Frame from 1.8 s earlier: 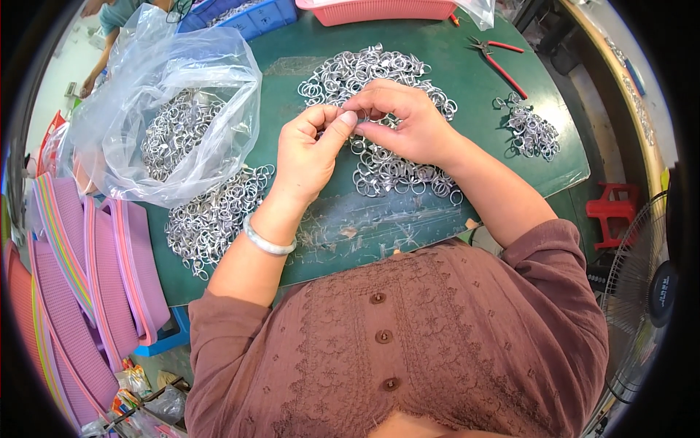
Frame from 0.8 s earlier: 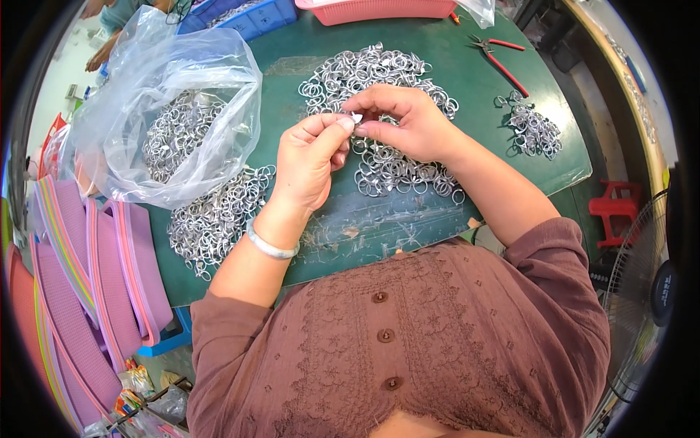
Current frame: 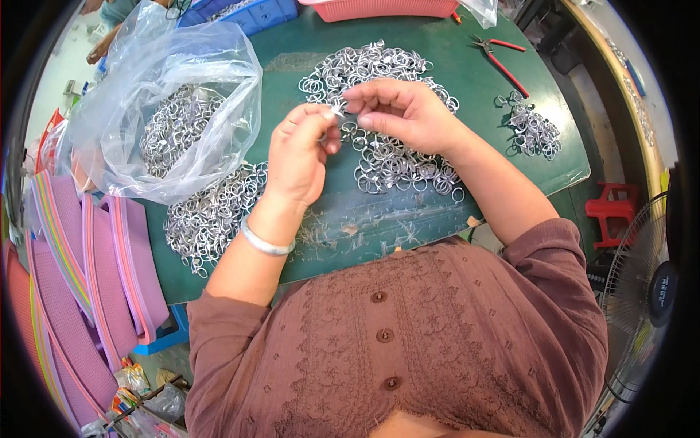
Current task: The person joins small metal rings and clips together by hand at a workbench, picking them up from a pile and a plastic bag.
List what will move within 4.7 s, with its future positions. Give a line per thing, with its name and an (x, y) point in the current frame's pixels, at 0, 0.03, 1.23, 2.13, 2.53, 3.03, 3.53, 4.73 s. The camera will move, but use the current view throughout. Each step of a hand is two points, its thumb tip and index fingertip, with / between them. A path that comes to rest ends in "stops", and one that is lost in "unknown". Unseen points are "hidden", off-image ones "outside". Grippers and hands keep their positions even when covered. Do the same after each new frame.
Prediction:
silver metal ring with flat top: hidden hidden (354, 115) (361, 112) (359, 113) (346, 105) (341, 110) hidden
left hand: (328, 113)/(333, 113) (318, 110)/(323, 107) (338, 110)/(345, 119) (341, 117)/(357, 116) (344, 116)/(355, 116) (333, 110)/(349, 107) (331, 111)/(351, 106) (344, 113)/(350, 116)

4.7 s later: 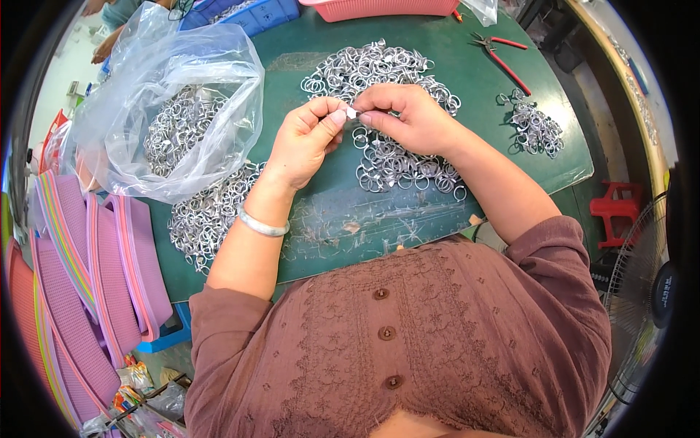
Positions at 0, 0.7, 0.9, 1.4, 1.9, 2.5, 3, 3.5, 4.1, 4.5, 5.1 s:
silver metal ring with flat top: (352, 113) (354, 109) (353, 110) (353, 113) (355, 112) (338, 107) hidden hidden hidden hidden hidden
silver metal ring with flat top: hidden hidden hidden hidden hidden hidden hidden hidden (351, 137) (348, 124) (354, 116)
left hand: (344, 113)/(351, 115) (347, 116)/(356, 118) (347, 116)/(354, 119) (347, 119)/(354, 122) (346, 115)/(351, 119) (332, 106)/(348, 106) (315, 101)/(339, 101) (353, 146)/(354, 135) (347, 136)/(349, 128) (344, 125)/(350, 115) (341, 120)/(346, 116)
right hand: (365, 118)/(358, 110) (368, 113)/(366, 109) (366, 116)/(364, 109) (364, 123)/(348, 102) (364, 121)/(353, 101) (367, 111)/(357, 91) (368, 105)/(359, 88) (368, 105)/(360, 90) (368, 107)/(359, 95) (360, 137)/(342, 112) (363, 126)/(346, 109)

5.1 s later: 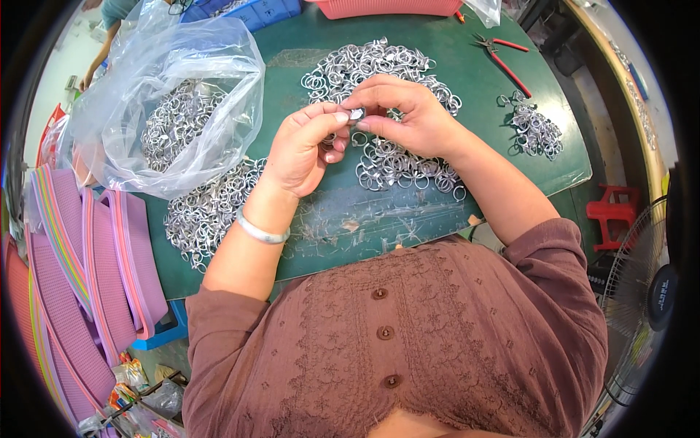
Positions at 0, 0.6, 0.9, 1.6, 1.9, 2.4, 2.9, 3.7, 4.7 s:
silver metal ring with flat top: (355, 114) (355, 111) (358, 107) (336, 102) hidden hidden hidden hidden hidden
silver metal ring with flat top: (359, 139) (359, 139) (359, 139) (359, 139) (359, 139) (350, 111) (353, 113) (354, 110) (340, 104)
left hand: (342, 117)/(347, 113) (342, 114)/(349, 111) (345, 106)/(351, 107) (327, 104)/(344, 98) (332, 115)/(346, 108) (339, 112)/(342, 111) (339, 108)/(347, 114) (334, 108)/(345, 112) (330, 103)/(348, 103)
right hand: (365, 123)/(348, 106) (368, 120)/(355, 101) (367, 119)/(353, 96) (369, 107)/(360, 87) (370, 105)/(360, 88) (367, 115)/(356, 94) (362, 124)/(349, 100) (364, 121)/(354, 97) (369, 110)/(358, 89)

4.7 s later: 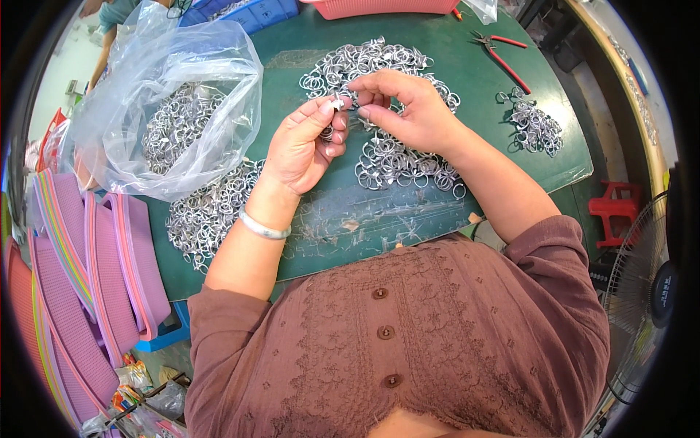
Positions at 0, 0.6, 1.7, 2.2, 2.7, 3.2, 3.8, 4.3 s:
silver metal ring with flat top: hidden hidden (362, 106) (353, 118) (358, 105) (354, 114) (325, 99) hidden
small bunch of silver rings: (326, 132) (320, 130) hidden (328, 141) (326, 138) (323, 134) (318, 131) (268, 98)
left hand: (327, 103)/(346, 103) (320, 104)/(329, 102) (351, 109)/(353, 110) (340, 112)/(344, 119) (347, 112)/(347, 115) (353, 119)/(349, 108) (311, 95)/(334, 98) (247, 82)/(271, 72)
right hand: (367, 110)/(355, 88) (366, 124)/(367, 113) (365, 93)/(361, 97) (360, 122)/(342, 105) (364, 105)/(353, 113) (361, 120)/(347, 116) (362, 115)/(349, 105) (363, 109)/(358, 101)

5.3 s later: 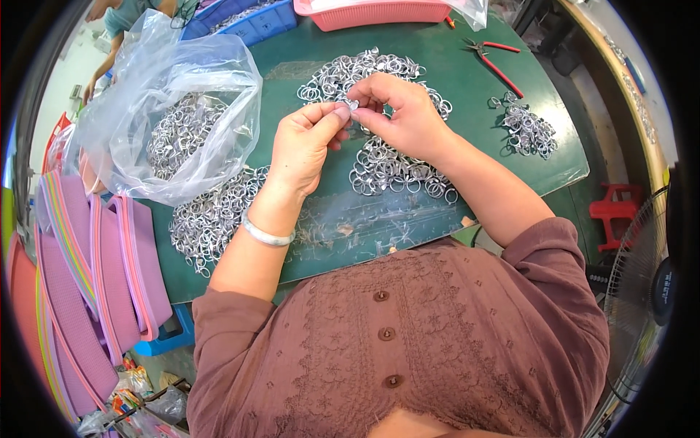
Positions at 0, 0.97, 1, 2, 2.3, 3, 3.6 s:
silver metal ring with flat top: (351, 105) (350, 114) (350, 115) (345, 121) (346, 121) (347, 121) hidden
left hand: (344, 110)/(349, 110) (333, 111)/(347, 115) (336, 111)/(349, 116) (345, 124)/(347, 112) (348, 126)/(348, 115) (347, 130)/(344, 115) unknown
right hand: (357, 111)/(354, 97) (356, 121)/(348, 103) (355, 122)/(347, 102) (357, 120)/(351, 114) stops

